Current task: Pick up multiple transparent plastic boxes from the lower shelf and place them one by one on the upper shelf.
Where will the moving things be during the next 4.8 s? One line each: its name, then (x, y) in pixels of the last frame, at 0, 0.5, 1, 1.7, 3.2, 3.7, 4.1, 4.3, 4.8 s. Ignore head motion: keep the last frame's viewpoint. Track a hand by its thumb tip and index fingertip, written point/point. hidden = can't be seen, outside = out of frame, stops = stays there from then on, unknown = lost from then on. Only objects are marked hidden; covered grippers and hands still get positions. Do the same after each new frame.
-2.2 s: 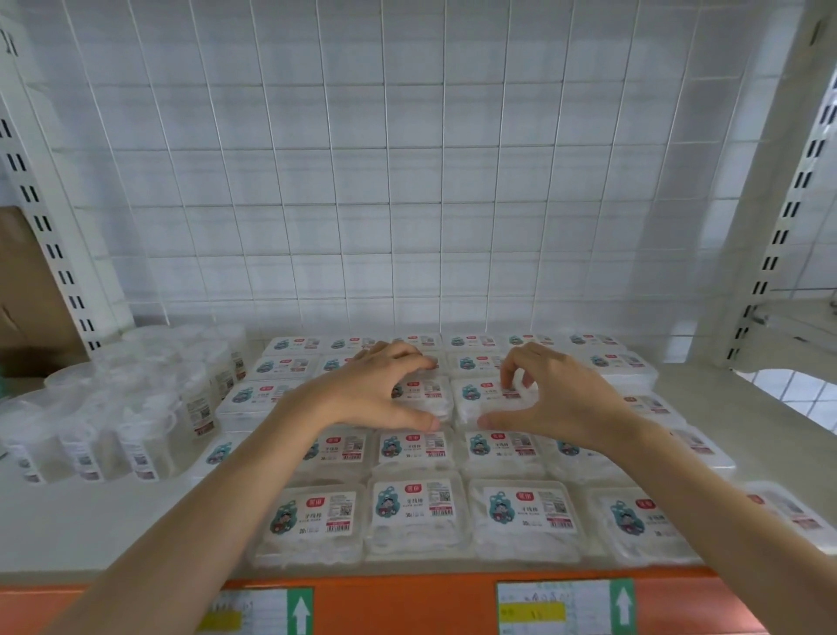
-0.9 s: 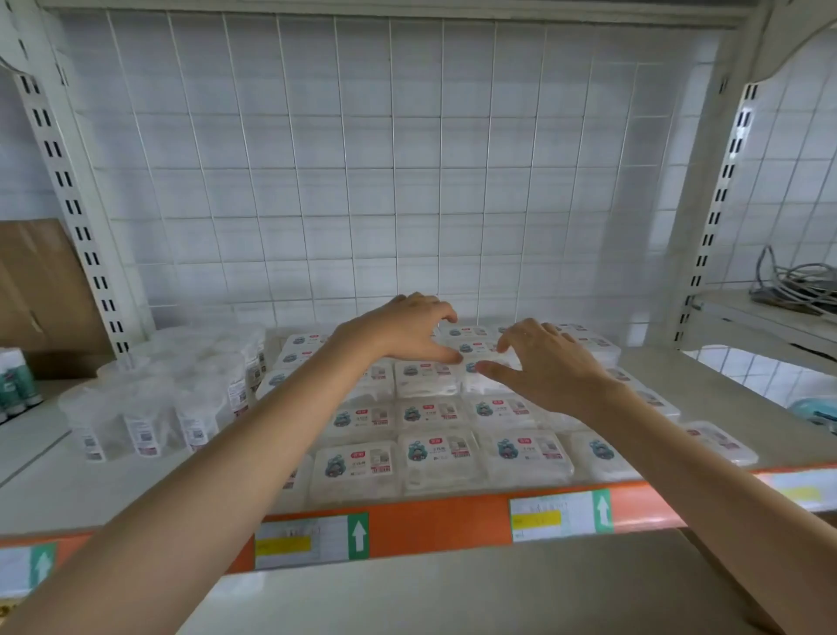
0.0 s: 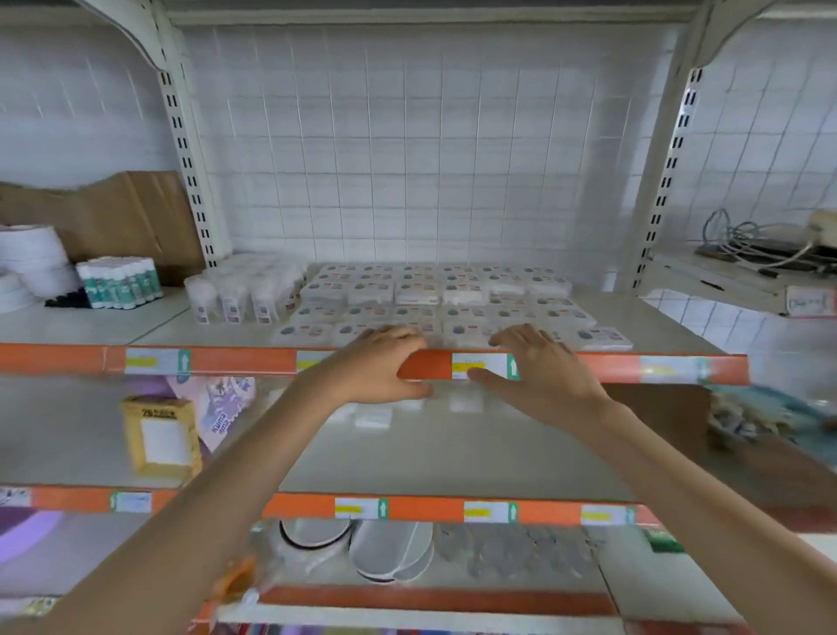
clear plastic floss box: hidden (379, 416) (379, 416) (379, 416) (399, 449) (427, 467) (443, 435) (447, 380) (445, 261)
clear plastic floss box: (466, 399) (466, 399) (466, 399) (466, 399) (460, 456) (485, 448) (510, 425) (503, 382) (515, 288)
left hand: (433, 385)/(434, 339) (430, 488)/(429, 441) (411, 466)/(392, 434) (391, 445)/(380, 429) (403, 473)/(395, 439) (424, 485)/(421, 446) (434, 453)/(432, 407) (442, 401)/(434, 355) (451, 286)/(444, 250)
right hand: (471, 368)/(489, 339) (471, 470)/(482, 439) (449, 456)/(459, 433) (442, 425)/(454, 404) (447, 463)/(457, 438) (478, 462)/(484, 427) (497, 447)/(503, 404) (497, 404)/(504, 365) (502, 299)/(511, 272)

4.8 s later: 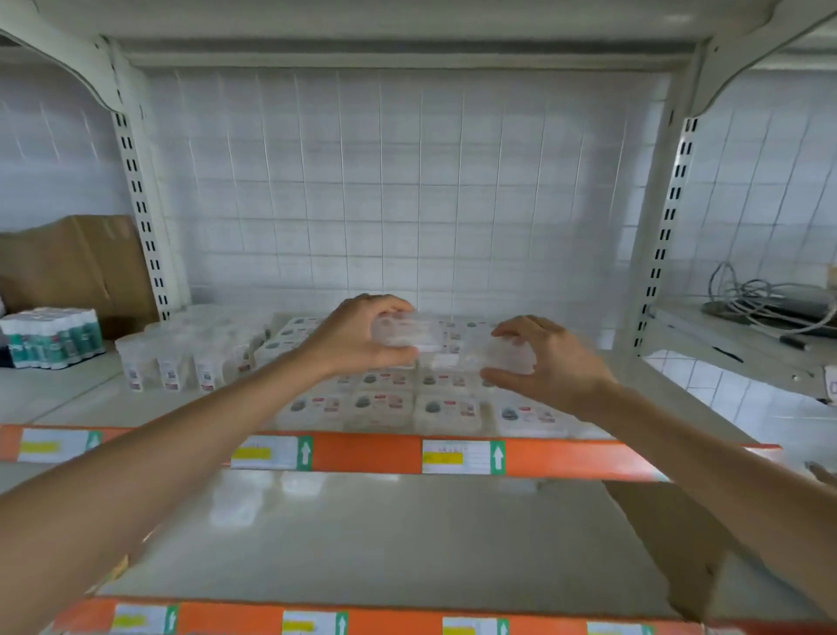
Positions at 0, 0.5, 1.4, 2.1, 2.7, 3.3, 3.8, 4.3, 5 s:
clear plastic floss box: (407, 333) (427, 314) (430, 310) (430, 310) (430, 310) (430, 310) (430, 310) hidden hidden
clear plastic floss box: (498, 354) (486, 306) (464, 310) (462, 293) (457, 296) (464, 308) (466, 299) (459, 311) (496, 337)
left hand: (420, 354)/(415, 310) (433, 334)/(431, 308) (449, 289)/(442, 310) (424, 265)/(438, 280) (438, 284)/(437, 279) (446, 288)/(447, 280) (448, 291)/(452, 289) (444, 288)/(454, 303) (466, 344)/(465, 336)
right hand: (481, 372)/(493, 336) (472, 312)/(487, 291) (453, 318)/(462, 291) (475, 296)/(476, 282) (477, 309)/(470, 282) (472, 301)/(471, 283) (465, 304)/(480, 268) (453, 321)/(456, 294) (484, 347)/(487, 325)

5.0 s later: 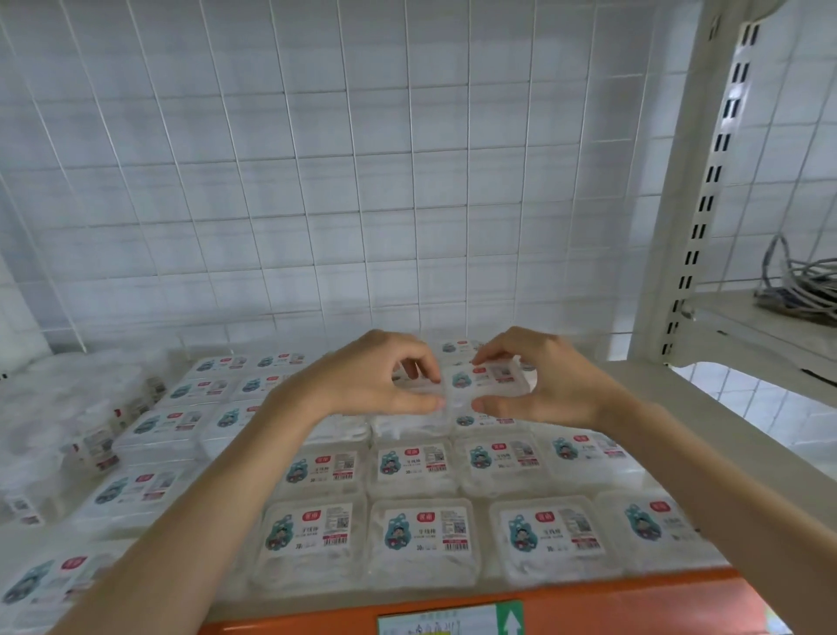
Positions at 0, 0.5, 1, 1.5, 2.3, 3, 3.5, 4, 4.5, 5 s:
clear plastic floss box: hidden hidden hidden (378, 358) (420, 332) (414, 336) (424, 335) (436, 321) (424, 342) (423, 334)
clear plastic floss box: (487, 380) (492, 399) stops
left hand: (443, 402)/(440, 384) (442, 424)/(438, 399) (445, 413)/(439, 391) (385, 353)/(365, 328) (428, 348)/(410, 301) (397, 324)/(399, 327) (405, 327)/(409, 306) (421, 340)/(420, 322) (396, 325)/(415, 325) (400, 304)/(402, 334)
right hand: (471, 407)/(471, 364) (487, 423)/(481, 384) (476, 418)/(474, 392) (433, 351)/(432, 341) (442, 321)/(442, 310) (440, 350)/(433, 322) (446, 321)/(441, 309) (443, 332)/(451, 306) (427, 370)/(423, 325) (415, 358)/(413, 318)

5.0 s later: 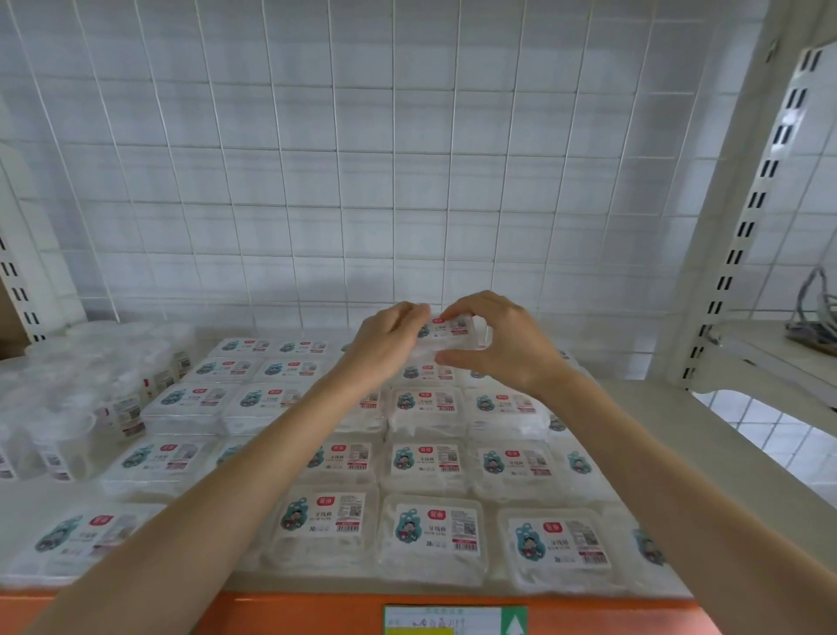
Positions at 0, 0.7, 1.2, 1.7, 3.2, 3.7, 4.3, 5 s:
clear plastic floss box: (447, 335) (587, 387) (586, 410) (587, 410) (589, 417) stops
clear plastic floss box: hidden hidden hidden hidden (360, 508) (360, 508) (360, 508) (395, 527)
clear plastic floss box: hidden hidden hidden hidden (523, 568) (523, 568) (523, 568) (499, 573)
left hand: (426, 303)/(425, 332) (530, 418)/(519, 379) (531, 434)/(523, 387) (528, 434)/(503, 374) unknown
right hand: (436, 358)/(438, 318) (588, 415)/(590, 372) (592, 434)/(587, 395) (589, 444)/(578, 399) outside outside (482, 557)/(506, 513) (504, 571)/(488, 534)

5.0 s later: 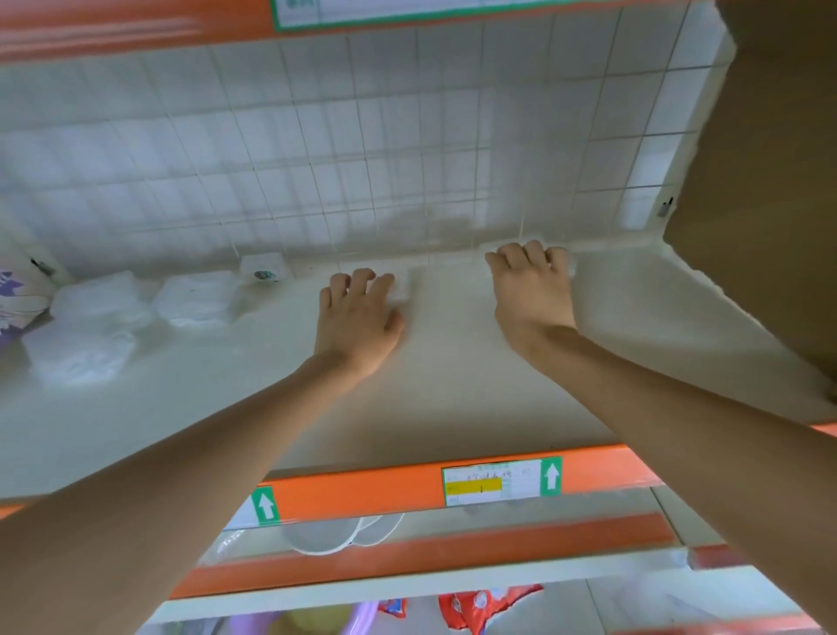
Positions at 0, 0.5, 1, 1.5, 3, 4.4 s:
clear plastic floss box: (386, 284) (390, 301) (384, 320) (288, 410) outside outside
clear plastic floss box: (526, 255) (436, 308) (432, 321) (363, 417) outside outside
left hand: (392, 304)/(387, 273) (396, 311)/(388, 286) (381, 344)/(361, 327) (263, 461)/(255, 404) unknown
right hand: (525, 293)/(502, 259) (440, 327)/(438, 299) (431, 333)/(440, 295) (356, 421)/(388, 352) outside outside

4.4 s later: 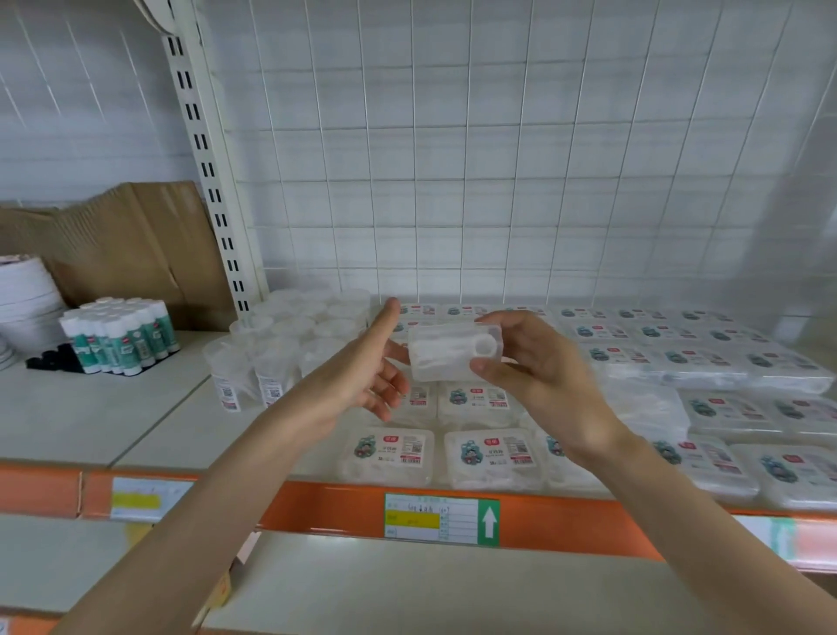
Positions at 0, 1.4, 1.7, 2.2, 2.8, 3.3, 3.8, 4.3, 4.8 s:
clear plastic floss box: (454, 351) (439, 365) (425, 374) (401, 386) stops
clear plastic floss box: (643, 407) (643, 407) (643, 407) (643, 407) (643, 407) (643, 407) (630, 398) (616, 388) (532, 350)
left hand: (404, 302)/(423, 362) (404, 353)/(424, 349) (378, 376)/(373, 357) (404, 475)/(393, 454) (404, 476)/(396, 455) (434, 439)/(423, 419) (583, 409)/(563, 365) (568, 379)/(553, 355) (498, 361)/(486, 324)
right hand: (475, 365)/(476, 330) (450, 392)/(453, 334) (441, 391)/(446, 356) (415, 404)/(423, 377) (412, 398)/(421, 370) (456, 386)/(460, 370) (600, 410)/(603, 379) (604, 415)/(614, 359) (561, 351)/(559, 315)

